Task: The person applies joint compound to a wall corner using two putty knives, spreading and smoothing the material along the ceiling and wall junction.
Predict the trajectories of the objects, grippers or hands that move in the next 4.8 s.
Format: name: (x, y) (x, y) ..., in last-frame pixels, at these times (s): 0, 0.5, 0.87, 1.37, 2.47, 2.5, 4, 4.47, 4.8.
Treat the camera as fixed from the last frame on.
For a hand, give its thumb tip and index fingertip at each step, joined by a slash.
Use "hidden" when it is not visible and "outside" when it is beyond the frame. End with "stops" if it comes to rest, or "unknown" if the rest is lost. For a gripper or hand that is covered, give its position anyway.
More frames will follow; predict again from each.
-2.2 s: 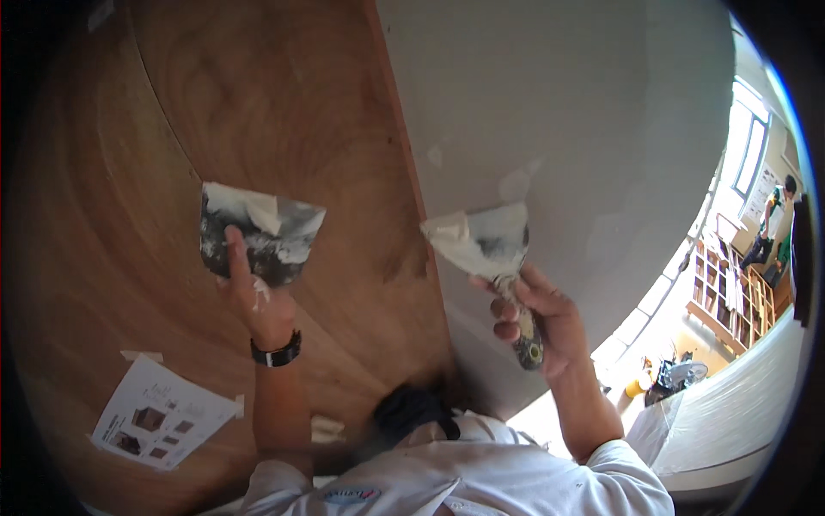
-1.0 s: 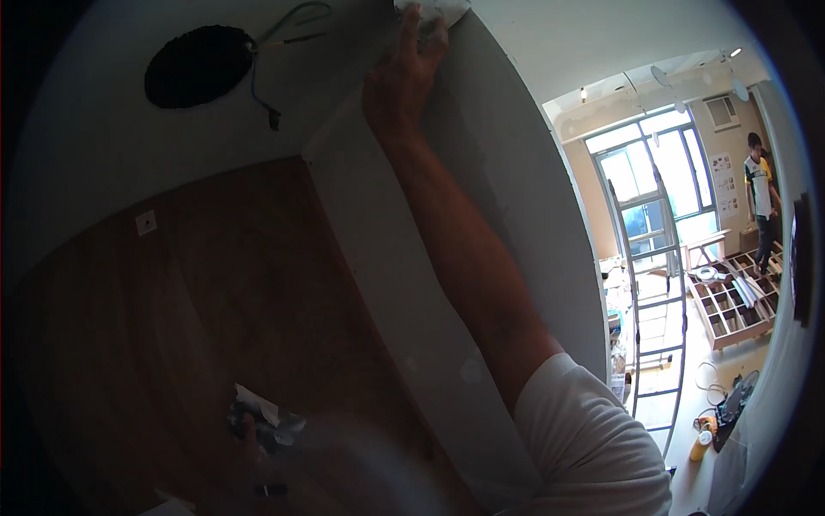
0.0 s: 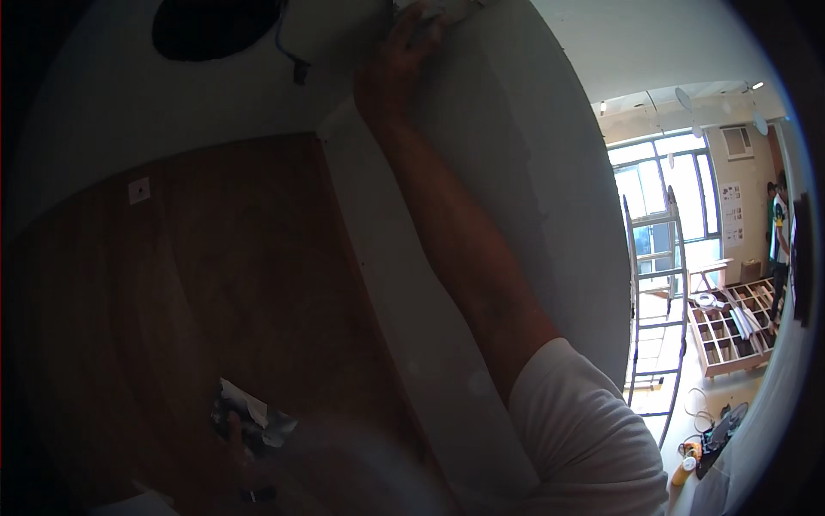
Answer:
wide dark metal scraper blade: (253, 415) (258, 421) (262, 423) (264, 417) (286, 457) (286, 456) (204, 382) stops
putty knife with handle: (433, 13) (372, 55) (336, 88) (333, 110) (382, 425) (376, 430) (300, 163) (296, 145) (299, 139)
left hand: (237, 420)/(213, 412) (234, 420)/(226, 413) (240, 425)/(229, 416) (240, 418)/(235, 411) (260, 445)/(268, 435) (259, 443)/(268, 434) (178, 374)/(172, 363) stops
right hand: (396, 38)/(411, 4) (333, 102)/(362, 59) (311, 131)/(331, 90) (319, 158)/(335, 111) (441, 438)/(387, 436) (441, 443)/(385, 445) (316, 165)/(309, 158) (314, 146)/(302, 144) (322, 135)/(314, 130)

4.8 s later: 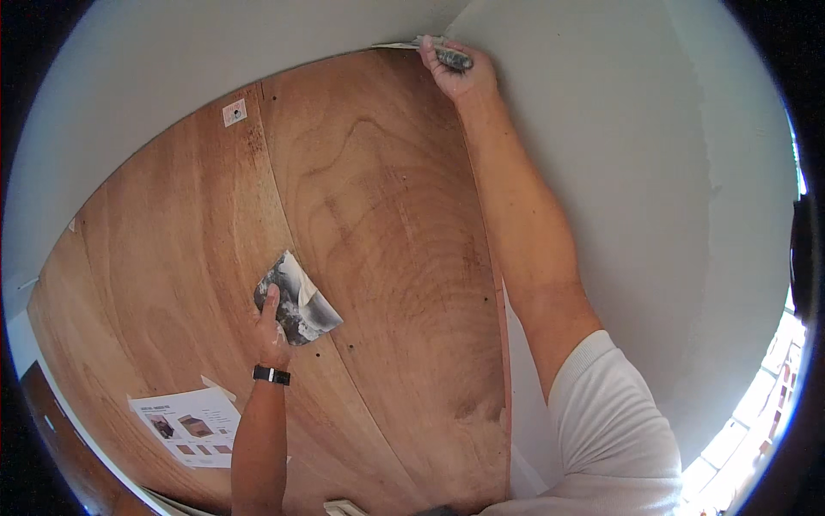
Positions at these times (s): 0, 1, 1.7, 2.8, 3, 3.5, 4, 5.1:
wide dark metal scraper blade: (298, 299) (300, 296) (305, 290) (330, 319) (390, 375) (447, 444) stops
putty knife with handle: (427, 49) outside outside hidden (655, 252) (488, 501) (541, 442) (530, 453)
left hand: (273, 292)/(271, 280) (278, 283)/(278, 271) (279, 276)/(284, 269) (297, 301)/(312, 287) (355, 354)/(376, 340) (430, 417)/(458, 413) (418, 425)/(445, 416) (418, 428)/(441, 419)
right hand: (454, 45)/(444, 40) outside unknown

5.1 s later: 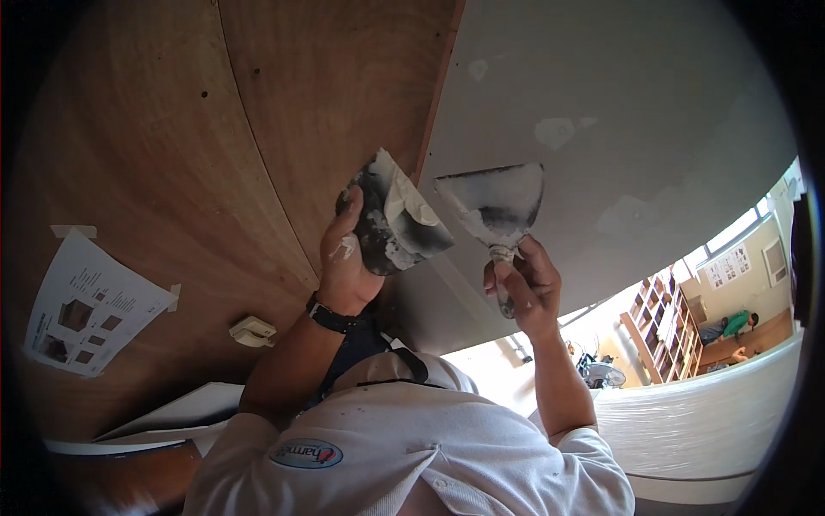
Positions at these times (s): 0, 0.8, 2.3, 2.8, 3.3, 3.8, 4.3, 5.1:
wide dark metal scraper blade: (393, 215) (389, 190) outside outside outside outside outside outside
putty knife with handle: (498, 226) (488, 244) outside outside hidden hidden hidden hidden
left hand: (354, 189)/(380, 176) (345, 156)/(376, 144) outside outside outside outside outside outside
right hand: (501, 270)/(504, 233) (502, 285)/(495, 256) (601, 20)/outside outside unknown

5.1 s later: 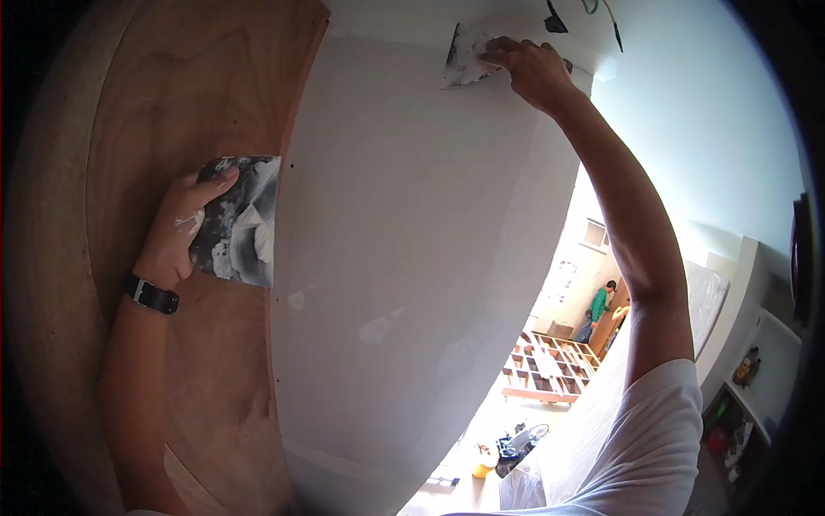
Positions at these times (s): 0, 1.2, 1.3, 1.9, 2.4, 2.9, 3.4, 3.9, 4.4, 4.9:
wide dark metal scraper blade: (239, 221) (237, 216) (234, 217) (269, 243) (296, 273) (296, 262) (276, 226) (256, 212) stops
putty knife with handle: (483, 57) (598, 109) (599, 111) (613, 180) (364, 300) (410, 311) (384, 314) (378, 18) (352, 11) (365, 12)
left hand: (232, 166)/(244, 173) (228, 168)/(237, 174) (223, 172)/(237, 176) (251, 192)/(275, 197) (269, 229)/(300, 227) (265, 217)/(299, 216) (230, 177)/(263, 169) (223, 173)/(246, 170) stops
right hand: (526, 68)/(486, 58) (635, 128)/(605, 111) (635, 130)/(606, 114) (610, 219)/(611, 199) (393, 334)/(372, 310) (442, 326)/(411, 317) (401, 335)/(392, 333) (406, 41)/(404, 22) (368, 11)/(372, 5) (394, 11)/(397, 4)

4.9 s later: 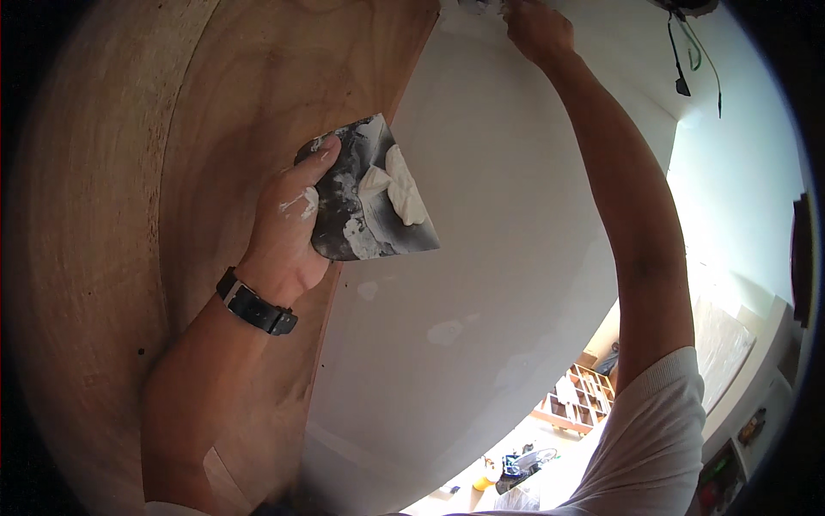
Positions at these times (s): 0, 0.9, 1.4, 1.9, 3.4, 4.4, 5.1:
wide dark metal scraper blade: (365, 191) (357, 195) (351, 196) (351, 196) (294, 491) outside outside
putty knife with handle: (481, 8) (620, 55) (679, 94) (708, 125) (408, 477) hidden hidden
left hand: (333, 137)/(359, 140) (326, 143)/(349, 144) (320, 145)/(345, 144) (319, 145)/(343, 141) (250, 471)/(269, 456) outside outside
right hand: (512, 14)/(512, 7) (639, 78)/(640, 60) (694, 123)/(695, 106) (719, 154)/(725, 140) (427, 498)/(421, 489) unknown

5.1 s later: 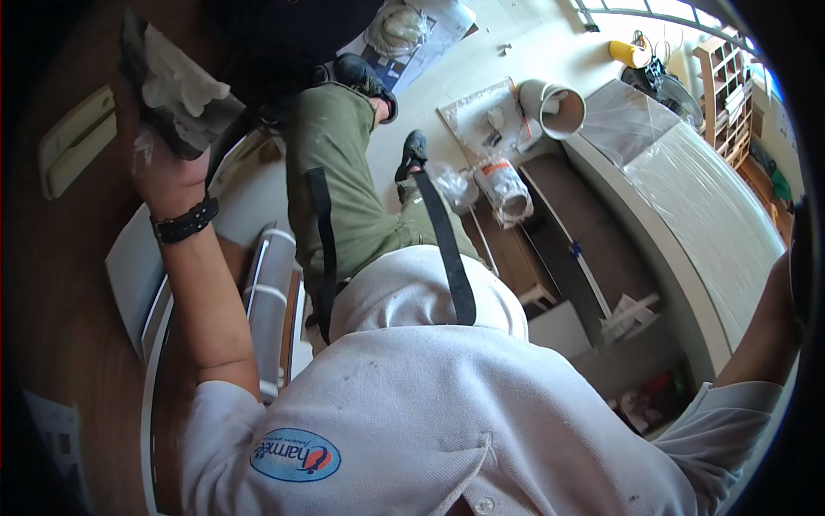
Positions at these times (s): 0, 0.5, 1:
wide dark metal scraper blade: (175, 88) (270, 214) (450, 190)
putty knife with handle: hidden (508, 130) (485, 194)
left hand: (119, 96)/(141, 66) (239, 220)/(259, 211) (424, 207)/(454, 187)

